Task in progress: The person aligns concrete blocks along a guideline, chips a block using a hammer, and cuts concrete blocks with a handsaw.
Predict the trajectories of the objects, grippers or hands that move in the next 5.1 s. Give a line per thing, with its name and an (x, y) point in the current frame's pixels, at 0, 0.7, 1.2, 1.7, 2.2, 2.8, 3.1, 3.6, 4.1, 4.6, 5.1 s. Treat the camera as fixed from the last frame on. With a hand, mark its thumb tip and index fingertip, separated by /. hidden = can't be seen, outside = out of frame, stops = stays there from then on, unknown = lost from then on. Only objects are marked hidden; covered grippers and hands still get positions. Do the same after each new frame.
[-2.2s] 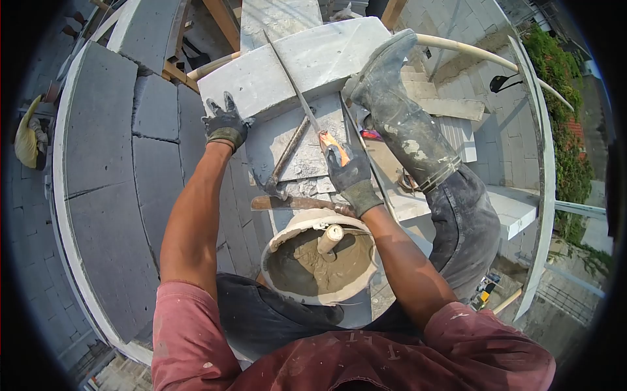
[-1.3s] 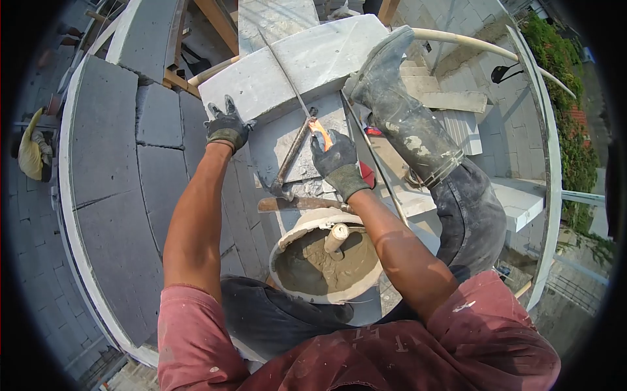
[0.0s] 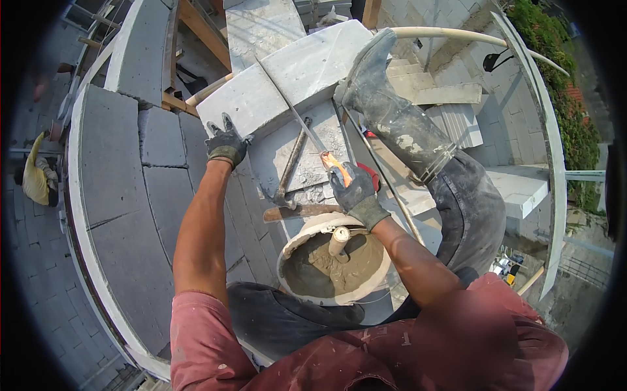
handsaw with orange handle: (306, 129) (296, 117) (285, 117) (294, 112) (289, 124) (294, 123) (294, 116) (300, 116) (326, 115) stops
left hand: (249, 137)/(222, 114) (253, 171)/(224, 147) (249, 172)/(223, 146) (250, 176)/(220, 148) (242, 176)/(232, 163) (281, 215)/(284, 188) (255, 137)/(223, 116) (255, 142)/(218, 115) (269, 148)/(229, 130) (243, 119)/(211, 134) (246, 118)/(213, 132)
right hand: (333, 174)/(339, 173) (320, 152)/(329, 150) (323, 153)/(327, 163) (324, 150)/(330, 154) (320, 152)/(325, 162) (322, 149)/(328, 161) (326, 152)/(332, 155) (322, 160)/(330, 155) (346, 151)/(353, 146) (352, 145)/(359, 146) (354, 153)/(359, 150)

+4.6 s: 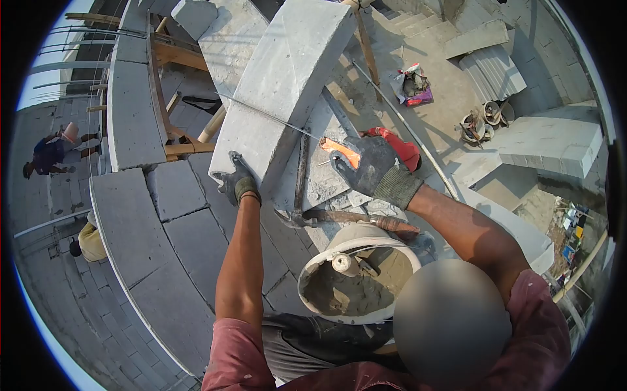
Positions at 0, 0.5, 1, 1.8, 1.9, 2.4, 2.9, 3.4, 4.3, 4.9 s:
handsaw with orange handle: (294, 128) (302, 130) (322, 139) (299, 125) (293, 127) (299, 136) (310, 142) (339, 154) (330, 151) (295, 131)
right hand: (338, 160)/(348, 157) (347, 165)/(356, 158) (371, 186)/(371, 165) (335, 165)/(343, 150) (333, 162)/(342, 150) (347, 168)/(350, 161) (358, 187)/(362, 169) (374, 195)/(381, 180) (370, 193)/(367, 170) (329, 171)/(337, 155)

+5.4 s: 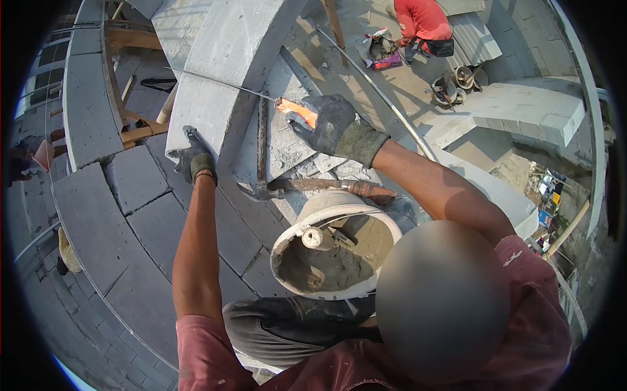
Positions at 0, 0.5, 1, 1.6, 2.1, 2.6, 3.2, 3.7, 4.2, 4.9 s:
handsaw with orange handle: (251, 92) (252, 93) (251, 92) (252, 93) (292, 113) (310, 117) (268, 102) (260, 98) (261, 97) (309, 120)
claw hammer: (262, 150) (262, 150) (270, 134) (327, 178) (315, 187) stops
left hand: (189, 127)/(170, 156) (189, 130)/(169, 157) (273, 151)/(263, 145) (314, 191)/(315, 175) (178, 143)/(183, 156) (178, 141)/(183, 157) (179, 145)/(183, 163) (176, 142)/(182, 161) stops
right hand: (300, 128)/(306, 116) (302, 125)/(314, 119) (301, 127)/(314, 120) (302, 125)/(315, 116) (358, 168)/(360, 150) (374, 169)/(372, 153) (326, 147)/(323, 125) (315, 136)/(321, 121) (314, 133)/(322, 122) (369, 170)/(367, 159)

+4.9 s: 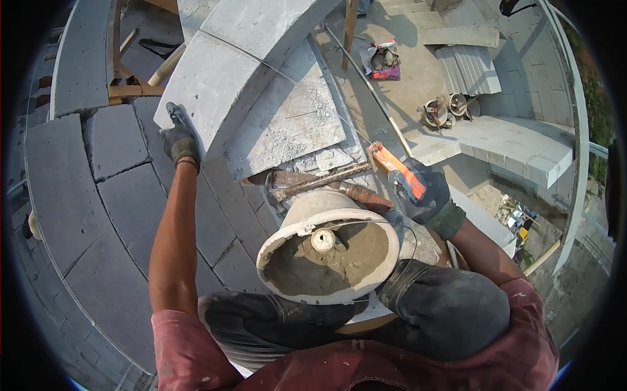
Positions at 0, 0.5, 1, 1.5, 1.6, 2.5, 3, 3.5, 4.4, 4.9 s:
handsaw with orange handle: (335, 112) (321, 101) (278, 73) (291, 83) (301, 87) (286, 82) (336, 117) (331, 111) (286, 80) (337, 127)
light grey concrete block: (245, 49) (243, 52) (243, 49) (247, 47) (251, 45) (249, 51) (250, 51) (255, 45) (215, 89) (215, 88)
left hand: (172, 102)/(170, 128) (172, 107)/(170, 132) (170, 106)/(171, 132) (170, 104)/(169, 128) (169, 107)/(169, 130) (170, 108)/(171, 130) (170, 104)/(169, 127) (169, 109)/(163, 131) (170, 113)/(168, 133) outside
right hand: (388, 177)/(387, 166) (377, 157)/(376, 148) (320, 110)/(330, 105) (334, 123)/(341, 118) (351, 132)/(356, 126) (338, 118)/(342, 115) (399, 178)/(401, 170) (396, 169)/(398, 163) (343, 123)/(345, 116) (382, 196)/(383, 180)

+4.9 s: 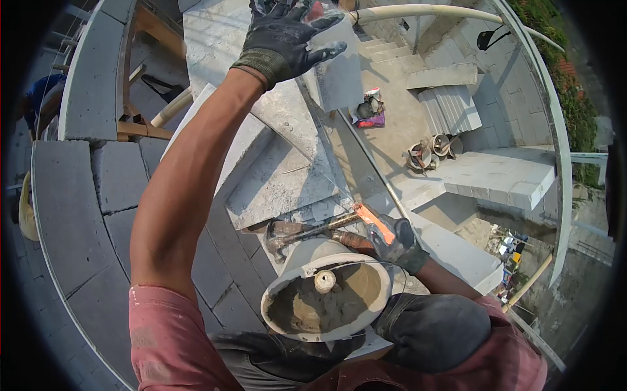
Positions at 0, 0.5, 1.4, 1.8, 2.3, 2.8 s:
handsaw with orange handle: (331, 182) (340, 171) (360, 179) (359, 100) (294, 7) (314, 20)
light grey concrete block: (230, 147) (246, 138) (247, 140) (204, 141) (196, 143) (210, 137)
left hand: (275, 54)/(248, 20) (269, 114)/(266, 92) (267, 107)/(256, 81) (263, 109)/(250, 104) stops
right hand: (372, 241)/(372, 227) (372, 220)/(372, 210) (394, 227)/(395, 219) (425, 158)/(427, 162) (325, 1)/(330, 15) (343, 26)/(342, 37)

